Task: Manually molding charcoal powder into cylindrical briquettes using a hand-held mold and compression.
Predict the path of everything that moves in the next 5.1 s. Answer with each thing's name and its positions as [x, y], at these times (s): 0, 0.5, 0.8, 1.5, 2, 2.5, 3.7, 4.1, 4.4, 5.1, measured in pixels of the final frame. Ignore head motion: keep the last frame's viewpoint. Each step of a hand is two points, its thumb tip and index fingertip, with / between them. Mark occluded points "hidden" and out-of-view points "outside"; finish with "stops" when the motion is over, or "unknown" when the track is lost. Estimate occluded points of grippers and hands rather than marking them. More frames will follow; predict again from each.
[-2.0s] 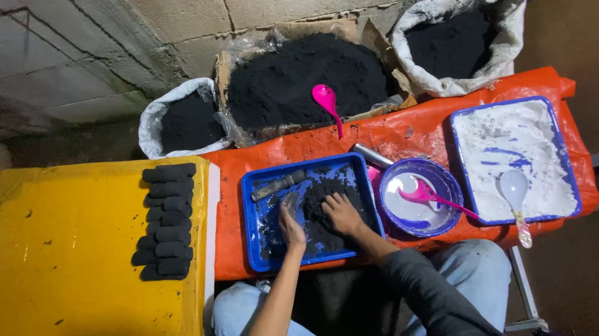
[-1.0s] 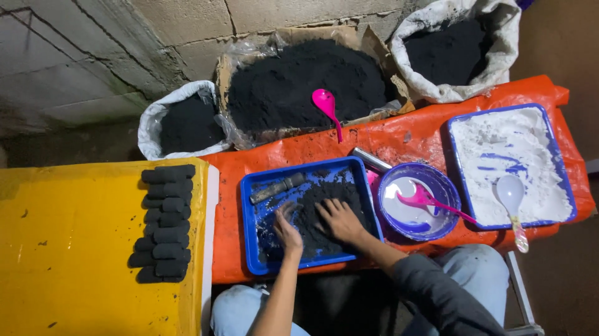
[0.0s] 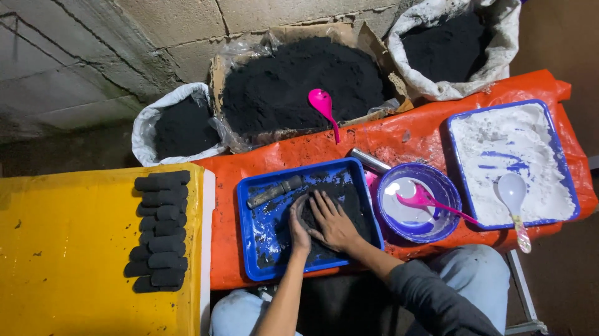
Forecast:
dark cylindrical mold plunger: [275, 192] [275, 192] [275, 192] [275, 192] [275, 192] [275, 192] [268, 175] [282, 167] stops
left hand: [291, 209]/[301, 195] [293, 216]/[298, 205] [305, 214]/[304, 202] [337, 208]/[328, 213] [323, 205]/[320, 197] [307, 208]/[303, 189] [273, 182]/[270, 167] [276, 174]/[282, 163] [294, 207]/[297, 197] [318, 203]/[318, 188]
right hand: [309, 230]/[308, 201] [317, 212]/[315, 205] [322, 203]/[323, 197] [341, 213]/[341, 202] [322, 198]/[319, 186] [314, 231]/[306, 211] [315, 196]/[317, 180] [307, 222]/[313, 183] [303, 219]/[305, 211] [325, 222]/[327, 191]

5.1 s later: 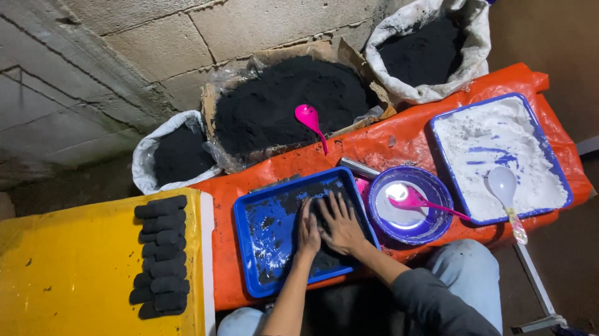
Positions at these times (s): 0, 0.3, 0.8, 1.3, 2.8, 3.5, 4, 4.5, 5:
damp black charcoal mixture: [328, 229] [323, 229] [321, 231] [321, 230] [321, 215] [329, 217] [328, 216] [320, 224] [318, 223]
left hand: [311, 214]/[311, 199] [293, 214]/[294, 198] [283, 225]/[286, 211] [304, 211]/[311, 199] [333, 235]/[312, 196] [340, 209]/[331, 199] [328, 191]/[322, 204] [320, 218]/[318, 215] [306, 212]/[304, 199]
right hand: [320, 232]/[319, 202] [313, 229]/[312, 216] [324, 224]/[319, 196] [320, 226]/[313, 215] [316, 214]/[313, 208] [337, 225]/[339, 214] [340, 210]/[339, 199] [327, 228]/[324, 210] [313, 234]/[309, 211]

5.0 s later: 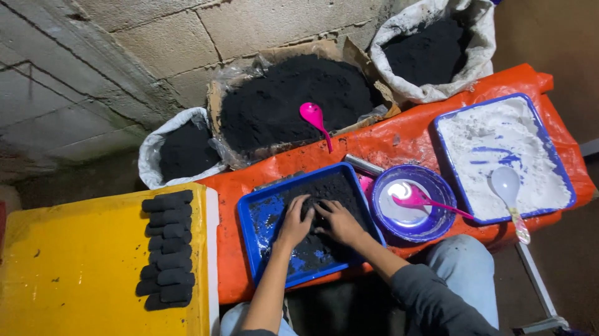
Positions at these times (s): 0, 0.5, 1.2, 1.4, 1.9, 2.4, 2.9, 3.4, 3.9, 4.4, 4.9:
left hand: [311, 208]/[309, 195] [313, 216]/[314, 207] [307, 213]/[310, 208] [312, 215]/[311, 210] [304, 217]/[306, 201] [309, 218]/[312, 207] [302, 208]/[293, 190] [311, 206]/[312, 191] [332, 199]/[327, 183] [328, 201]/[321, 211] [305, 214]/[313, 206]
right hand: [318, 230]/[314, 207] [330, 215]/[328, 206] [331, 208]/[331, 211] [333, 210]/[331, 210] [319, 226]/[315, 199] [322, 202]/[321, 199] [319, 199]/[327, 179] [320, 224]/[323, 218] [330, 230]/[331, 202] [331, 224]/[330, 217] [317, 200]/[319, 182]

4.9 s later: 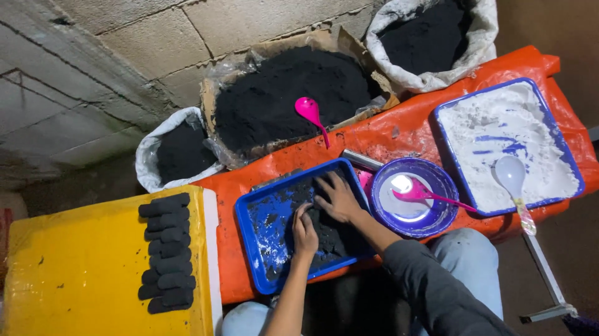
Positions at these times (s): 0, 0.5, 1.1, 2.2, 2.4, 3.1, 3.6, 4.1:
left hand: [303, 213]/[311, 203] [305, 217]/[307, 203] [302, 216]/[289, 205] [334, 210]/[317, 187] [338, 202]/[327, 205] [306, 205]/[303, 190] [297, 204]/[296, 190] [324, 264]/[310, 209]
right hand: [315, 198]/[316, 179] [320, 228]/[312, 217] [322, 208]/[335, 186] [326, 188]/[325, 186] [339, 200]/[340, 196] [316, 238]/[307, 203] [316, 225]/[311, 215] [340, 256]/[325, 197]

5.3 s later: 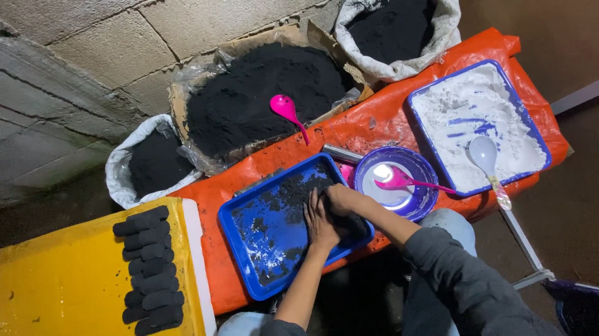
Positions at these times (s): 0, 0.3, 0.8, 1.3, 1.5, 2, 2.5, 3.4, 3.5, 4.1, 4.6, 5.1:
damp black charcoal mixture: [339, 215] [334, 210] [322, 209] [310, 208] [315, 216] [305, 211] [310, 217] [312, 217] [313, 216] [317, 210] [313, 219] [300, 222]
left hand: [348, 231]/[324, 195] [330, 215]/[320, 194] [311, 209]/[311, 190] [294, 198]/[295, 185] [293, 201]/[297, 188] [278, 201]/[275, 190] [285, 204]/[285, 192] [286, 214]/[285, 202] [286, 215]/[283, 202] [330, 208]/[314, 185] [318, 204]/[312, 201] [283, 217]/[273, 204]
right hand: [333, 212]/[334, 205] [331, 207]/[322, 195] [320, 212]/[329, 190] [300, 209]/[299, 187] [307, 221]/[305, 204] [298, 212]/[302, 192] [295, 209]/[292, 195] [292, 219]/[294, 211] [291, 210]/[296, 209] [323, 243]/[314, 226] [330, 230]/[333, 236] [289, 205]/[292, 180]

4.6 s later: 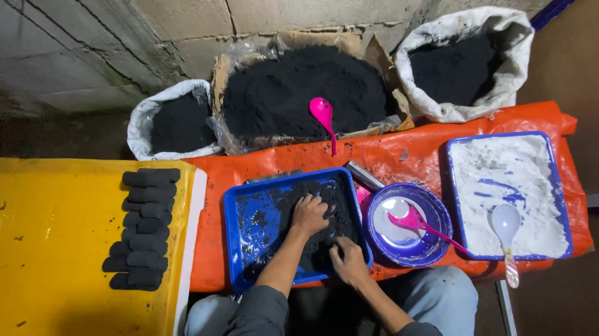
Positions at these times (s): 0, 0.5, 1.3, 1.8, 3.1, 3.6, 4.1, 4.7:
damp black charcoal mixture: [318, 229] [306, 228] [311, 233] [305, 223] [309, 232] stops
left hand: [327, 215]/[322, 211] [292, 217]/[285, 201] [294, 212]/[303, 203] [285, 208]/[288, 194] [285, 206]/[298, 199] [283, 203]/[295, 197] [279, 201]/[290, 195] [295, 205]/[297, 198]
right hand: [333, 246]/[334, 253] [301, 207]/[311, 183] [304, 228]/[304, 222] [308, 210]/[321, 189] [302, 232]/[314, 204] [305, 223]/[310, 214] [292, 212]/[298, 189] [303, 215]/[306, 212]

